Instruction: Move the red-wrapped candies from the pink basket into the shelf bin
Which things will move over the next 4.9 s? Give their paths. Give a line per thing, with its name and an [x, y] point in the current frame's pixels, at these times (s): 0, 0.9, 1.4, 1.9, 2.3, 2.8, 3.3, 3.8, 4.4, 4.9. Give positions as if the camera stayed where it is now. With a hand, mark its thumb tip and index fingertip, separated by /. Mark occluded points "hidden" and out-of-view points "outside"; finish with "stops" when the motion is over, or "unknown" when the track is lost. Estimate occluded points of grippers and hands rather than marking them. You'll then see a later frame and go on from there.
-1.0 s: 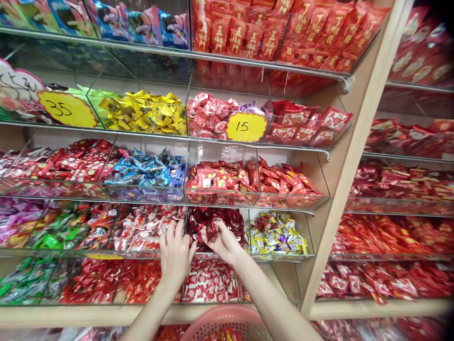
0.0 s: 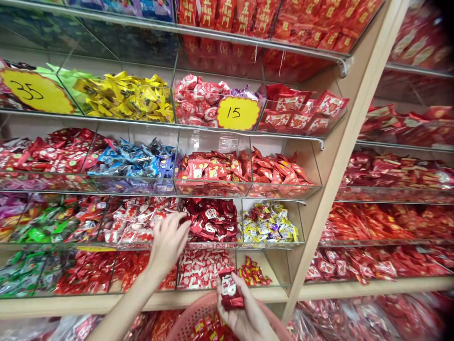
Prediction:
dark red candy packet with white label: [230, 289] [239, 301] [275, 312] outside outside outside outside outside hidden hidden
dark red candy packet with white label: [184, 220] [197, 209] [210, 262] outside outside hidden hidden hidden hidden hidden
left hand: [188, 232]/[194, 225] [194, 208]/[198, 207] [205, 271]/[206, 268] outside outside outside/[269, 332] outside outside outside outside
right hand: [233, 275]/[226, 277] [244, 290]/[236, 288] [272, 297]/[268, 298] [299, 330]/[291, 322] [298, 335]/[293, 329] outside unknown

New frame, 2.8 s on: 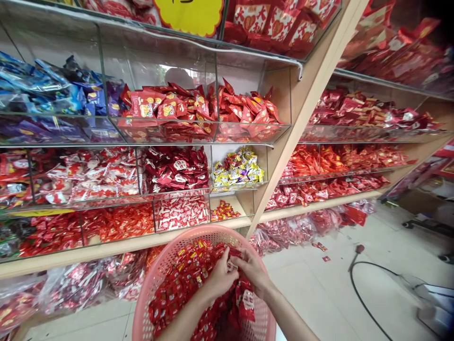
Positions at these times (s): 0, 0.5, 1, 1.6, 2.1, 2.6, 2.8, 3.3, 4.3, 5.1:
dark red candy packet with white label: [234, 260] [240, 280] [241, 281] hidden hidden hidden hidden hidden hidden hidden
left hand: [239, 271]/[232, 246] [242, 292]/[235, 266] [234, 293]/[233, 266] [235, 277]/[235, 266] [227, 329]/[236, 325] [225, 301]/[228, 291] [230, 295]/[228, 273] [226, 300]/[226, 274] [230, 287]/[237, 279] [179, 261]/[182, 255]

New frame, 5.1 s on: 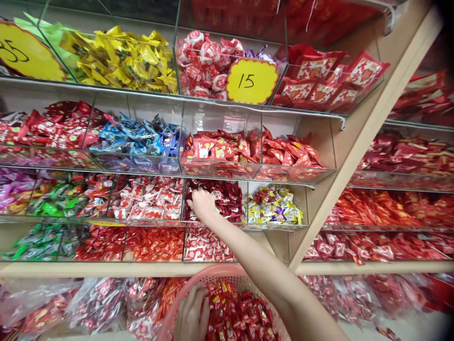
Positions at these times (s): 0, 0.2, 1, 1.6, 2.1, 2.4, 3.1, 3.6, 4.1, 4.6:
small bunch of dark red candy packets: [195, 192] [201, 191] [187, 274] [192, 286] [194, 286] [191, 283] [253, 324] outside outside outside
left hand: [206, 301]/[208, 294] [199, 290]/[203, 285] [185, 266]/[190, 256] [189, 273]/[196, 268] [191, 273]/[197, 269] [186, 270]/[196, 265] [254, 311]/[256, 312] outside outside outside
right hand: [190, 200]/[193, 198] [197, 193]/[198, 196] [192, 263]/[198, 259] [204, 209]/[200, 212] [203, 196]/[201, 198] [204, 205]/[205, 204] [243, 301]/[240, 295] outside outside/[283, 339] outside/[274, 337]

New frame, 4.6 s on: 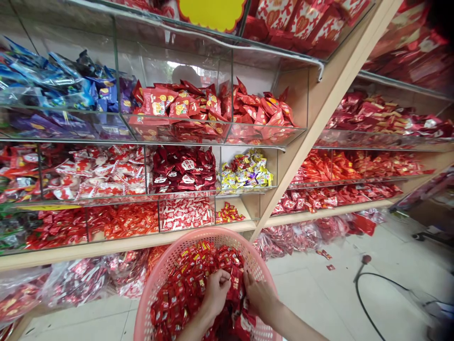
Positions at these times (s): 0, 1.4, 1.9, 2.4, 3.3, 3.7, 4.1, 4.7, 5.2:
dark red candy packet with white label: hidden [185, 165] [184, 166] [200, 181] [241, 263] [242, 279] [244, 280] hidden hidden
right hand: [257, 306]/[244, 276] [193, 184]/[190, 165] [195, 174]/[188, 168] [196, 190]/[195, 178] [242, 270]/[241, 252] [257, 283]/[251, 265] [255, 291]/[249, 296] [251, 259]/[248, 262] [209, 180]/[209, 181]

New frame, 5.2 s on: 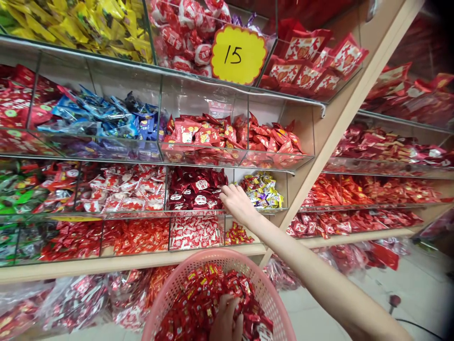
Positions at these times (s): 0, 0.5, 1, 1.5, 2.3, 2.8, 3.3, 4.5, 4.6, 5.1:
small bunch of dark red candy packets: [221, 194] [223, 195] [232, 199] [240, 291] [254, 315] [254, 317] [251, 315] hidden hidden hidden
left hand: [240, 313]/[241, 301] [224, 318]/[228, 305] [215, 317]/[220, 306] [232, 307]/[230, 288] [246, 305]/[240, 311] [252, 303]/[246, 317] [251, 304]/[246, 319] unknown
right hand: [224, 199]/[223, 200] [223, 199]/[225, 200] [228, 197]/[230, 201] [248, 284]/[265, 302] [281, 319]/[282, 320] [266, 299]/[264, 296] [266, 301]/[259, 301] [219, 180]/[219, 180] [218, 180]/[218, 182] [218, 178]/[216, 178]

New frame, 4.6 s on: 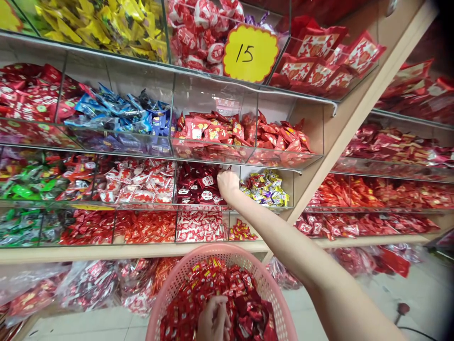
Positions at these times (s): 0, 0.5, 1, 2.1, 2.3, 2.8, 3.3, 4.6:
small bunch of dark red candy packets: [223, 170] [223, 170] [227, 169] [228, 267] [231, 280] [202, 288] [212, 294] [218, 312]
left hand: [225, 302]/[228, 303] [202, 296]/[201, 291] [204, 294]/[204, 289] [229, 276]/[222, 254] [230, 287]/[224, 266] [204, 284]/[199, 269] [215, 291]/[210, 279] [217, 306]/[212, 295]
right hand: [225, 177]/[224, 178] [224, 175]/[223, 174] [231, 173]/[226, 173] [238, 273]/[239, 275] [245, 282]/[241, 280] [249, 340]/outside outside outside

